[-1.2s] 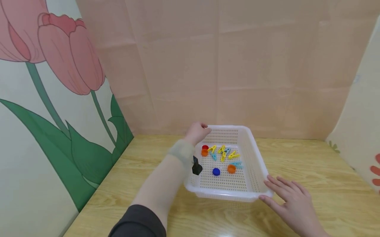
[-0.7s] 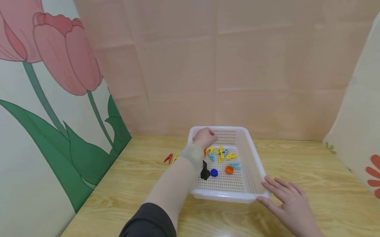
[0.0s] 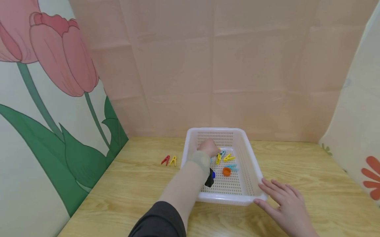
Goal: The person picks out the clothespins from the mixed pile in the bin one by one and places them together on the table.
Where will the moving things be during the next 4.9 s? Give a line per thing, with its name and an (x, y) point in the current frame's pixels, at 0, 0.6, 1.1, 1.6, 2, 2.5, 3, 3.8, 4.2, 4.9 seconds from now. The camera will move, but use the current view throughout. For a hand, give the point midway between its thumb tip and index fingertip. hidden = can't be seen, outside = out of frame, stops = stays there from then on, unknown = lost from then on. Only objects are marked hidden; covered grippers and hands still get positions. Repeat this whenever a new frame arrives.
yellow clothespin: (218, 159) (218, 159) (221, 158) (222, 159) (223, 156) (223, 150) (224, 143) (223, 136) (220, 133) (204, 132)
left hand: (225, 152) (228, 158) (225, 161) (223, 162) (226, 158) (228, 153) (230, 146) (228, 138) (225, 137) (211, 135)
right hand: (264, 195) (264, 192) (264, 193) (264, 192) (264, 192) (264, 193) (264, 189) (266, 185) (266, 185) (266, 191)

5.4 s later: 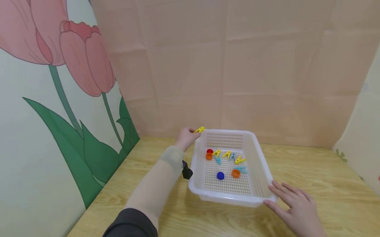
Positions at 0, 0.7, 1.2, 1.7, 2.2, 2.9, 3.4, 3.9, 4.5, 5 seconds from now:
yellow clothespin: (200, 130) (182, 134) (174, 143) (171, 149) (169, 153) (169, 156) (171, 157) stops
left hand: (206, 134) (188, 138) (180, 146) (177, 153) (176, 156) (175, 159) (177, 160) (176, 159) (179, 149) (194, 133)

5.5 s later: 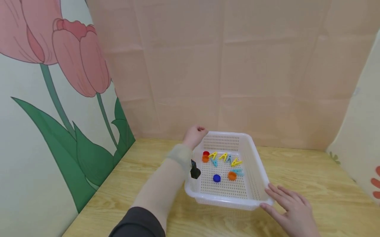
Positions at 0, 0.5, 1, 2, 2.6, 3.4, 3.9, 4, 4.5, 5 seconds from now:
light blue clothespin: (238, 172) (238, 172) (238, 172) (238, 172) (234, 176) (230, 177) (234, 174) stops
orange bottle cap: (232, 176) (232, 176) (232, 176) (225, 174) hidden hidden hidden hidden hidden hidden
left hand: (214, 130) (235, 138) (241, 156) (240, 171) (241, 173) (242, 173) (237, 177) (236, 177) (241, 174) (238, 176)

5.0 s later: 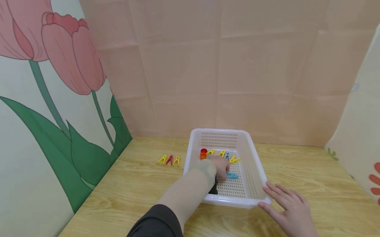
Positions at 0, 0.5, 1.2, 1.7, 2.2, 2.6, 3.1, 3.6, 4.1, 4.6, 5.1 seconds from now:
light blue clothespin: (232, 175) (236, 168) (233, 153) (219, 146) (199, 143) (181, 144) (162, 148) (155, 153) (155, 156) (155, 158) (153, 160)
left hand: (235, 177) (240, 170) (237, 154) (223, 150) (204, 146) (187, 147) (168, 151) (161, 157) (161, 160) (161, 162) (158, 157)

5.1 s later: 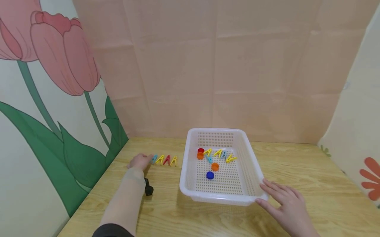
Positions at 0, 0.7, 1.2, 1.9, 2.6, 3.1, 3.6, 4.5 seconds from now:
light blue clothespin: (210, 159) (210, 159) (210, 159) (210, 159) (210, 159) (210, 159) (210, 162) (212, 167)
left hand: (156, 157) (166, 145) (178, 139) (206, 125) (226, 141) (222, 155) (216, 162) (214, 167)
right hand: (265, 194) (265, 194) (265, 194) (265, 194) (265, 199) stops

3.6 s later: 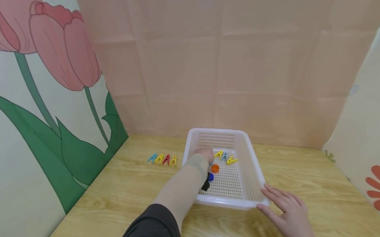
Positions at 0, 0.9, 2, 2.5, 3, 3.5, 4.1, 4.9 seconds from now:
light blue clothespin: (213, 161) (214, 166) (217, 164) (219, 160) (224, 153) (222, 147) (215, 141) (194, 135)
left hand: (218, 160) (216, 165) (218, 166) (222, 162) (228, 154) (226, 149) (218, 142) (198, 137)

